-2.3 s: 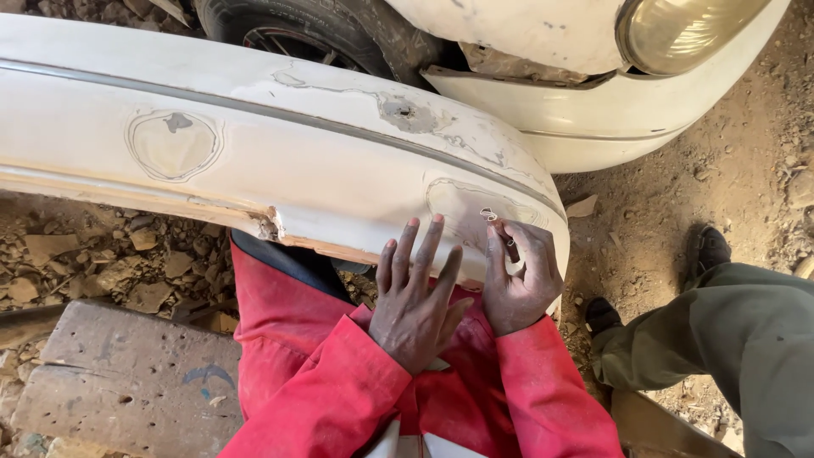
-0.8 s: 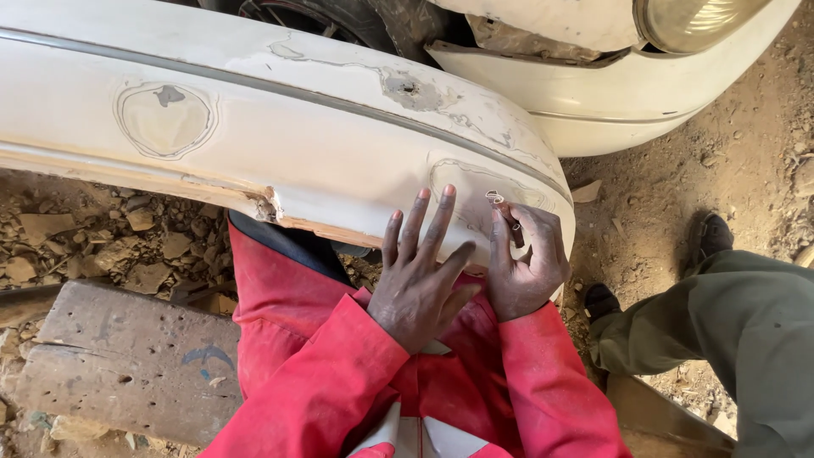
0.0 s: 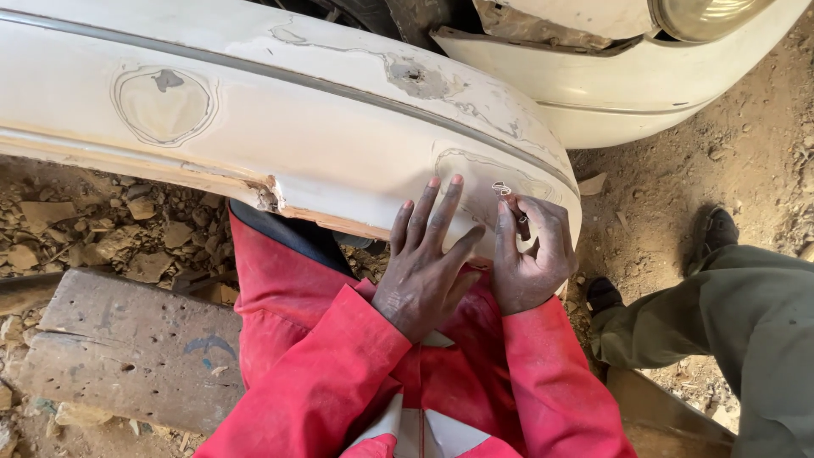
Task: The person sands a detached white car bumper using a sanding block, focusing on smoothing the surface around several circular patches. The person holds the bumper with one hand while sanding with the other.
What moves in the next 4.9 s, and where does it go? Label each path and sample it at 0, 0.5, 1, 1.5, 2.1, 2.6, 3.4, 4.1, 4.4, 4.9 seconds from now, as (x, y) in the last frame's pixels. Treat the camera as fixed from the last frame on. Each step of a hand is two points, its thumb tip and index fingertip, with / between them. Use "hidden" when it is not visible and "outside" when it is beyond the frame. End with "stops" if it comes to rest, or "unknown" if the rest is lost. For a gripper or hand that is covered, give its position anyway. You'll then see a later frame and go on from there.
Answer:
left hand: (479, 274)/(483, 232) (475, 274)/(485, 236) (473, 279)/(485, 239) (479, 270)/(481, 251) (482, 269)/(472, 253) (478, 261)/(480, 251) (486, 265)/(474, 255) (478, 267)/(480, 255) (471, 264)/(481, 264) (473, 272)/(482, 248)

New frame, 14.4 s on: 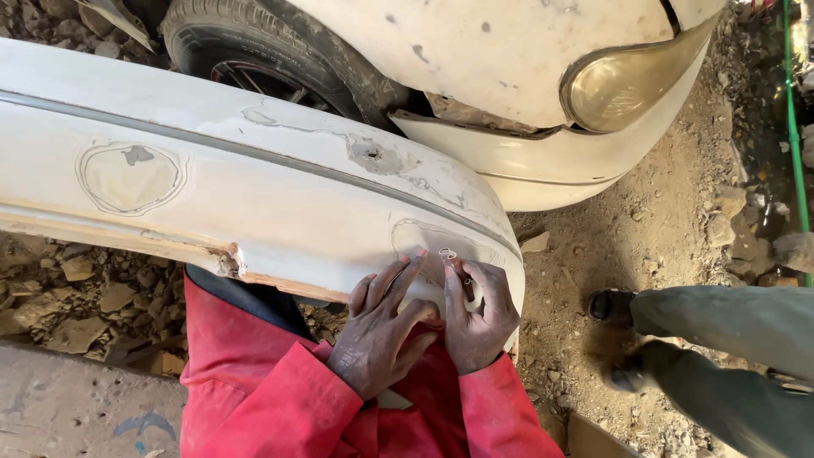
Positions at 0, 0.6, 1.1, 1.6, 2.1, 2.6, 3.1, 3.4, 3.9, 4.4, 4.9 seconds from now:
small folded piece of sandpaper: (455, 265) (457, 265) (457, 266) (456, 265) (456, 265) (455, 266) (456, 266) (454, 266) (456, 263) (474, 260) (464, 260)
right hand: (453, 270)/(460, 265) (454, 269)/(460, 266) (454, 267)/(461, 264) (453, 267)/(462, 264) (453, 268)/(461, 266) (453, 268)/(460, 265) (454, 270)/(460, 265) (453, 270)/(460, 266) (451, 266)/(459, 261) (469, 267)/(477, 260) (462, 266)/(470, 260)

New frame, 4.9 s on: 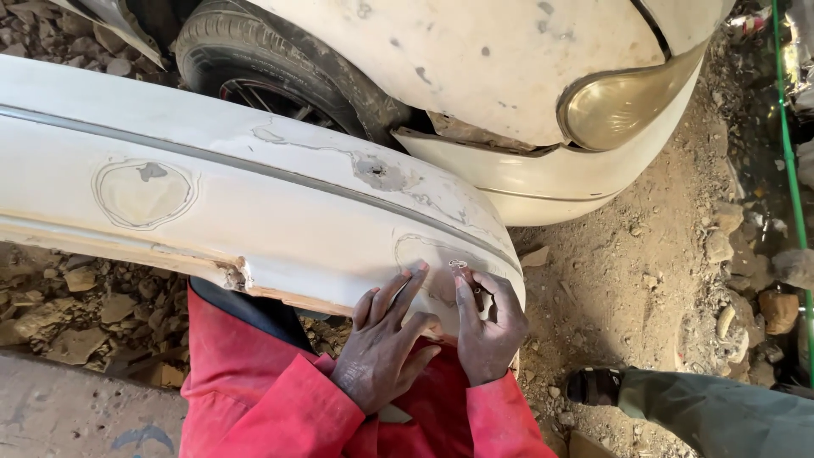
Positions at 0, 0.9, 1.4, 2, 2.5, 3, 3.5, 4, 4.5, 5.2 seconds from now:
small folded piece of sandpaper: (466, 275) (471, 277) (466, 275) (465, 275) (465, 275) (465, 276) (461, 278) (454, 303) (455, 310) (420, 294)
left hand: (435, 345)/(432, 334) (433, 344)/(432, 333) (434, 345)/(433, 333) (434, 346)/(431, 334) (435, 345)/(431, 334) (433, 344)/(431, 334) (396, 261)/(391, 244) (372, 225)/(355, 222) (362, 229)/(351, 222) (363, 232)/(352, 236)
right hand: (464, 281)/(471, 275) (468, 282)/(477, 279) (464, 282)/(472, 274) (464, 282)/(471, 276) (463, 282)/(470, 276) (462, 282)/(471, 277) (458, 280)/(470, 278) (456, 306)/(461, 291) (457, 312)/(458, 304) (423, 296)/(426, 292)

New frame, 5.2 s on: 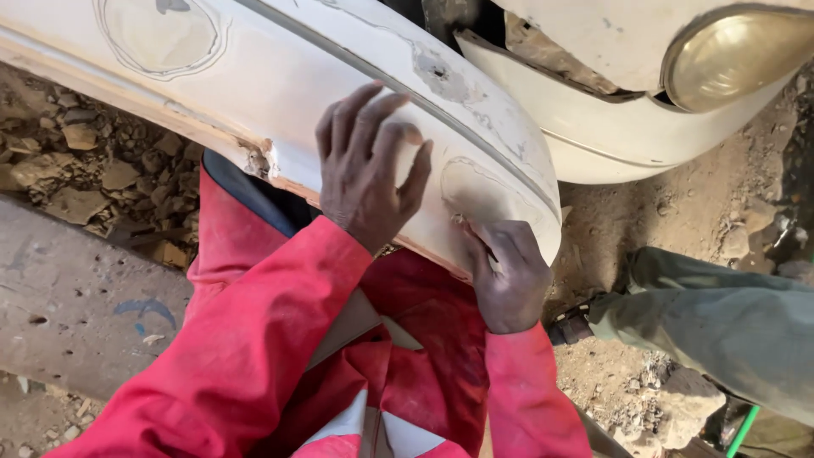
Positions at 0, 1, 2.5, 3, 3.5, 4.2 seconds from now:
small folded piece of sandpaper: (464, 225) (493, 240) (503, 246) (503, 244) (506, 247) (572, 365)
left hand: (425, 137)/(413, 140) (434, 129)/(418, 136) (437, 129)/(419, 144) (438, 129)/(418, 143) (442, 132)/(422, 147) (468, 191)/(460, 181)
right hand: (468, 228)/(472, 224) (499, 245)/(499, 236) (510, 249)/(506, 243) (512, 250)/(511, 243) (514, 252)/(512, 245) (569, 370)/(571, 372)

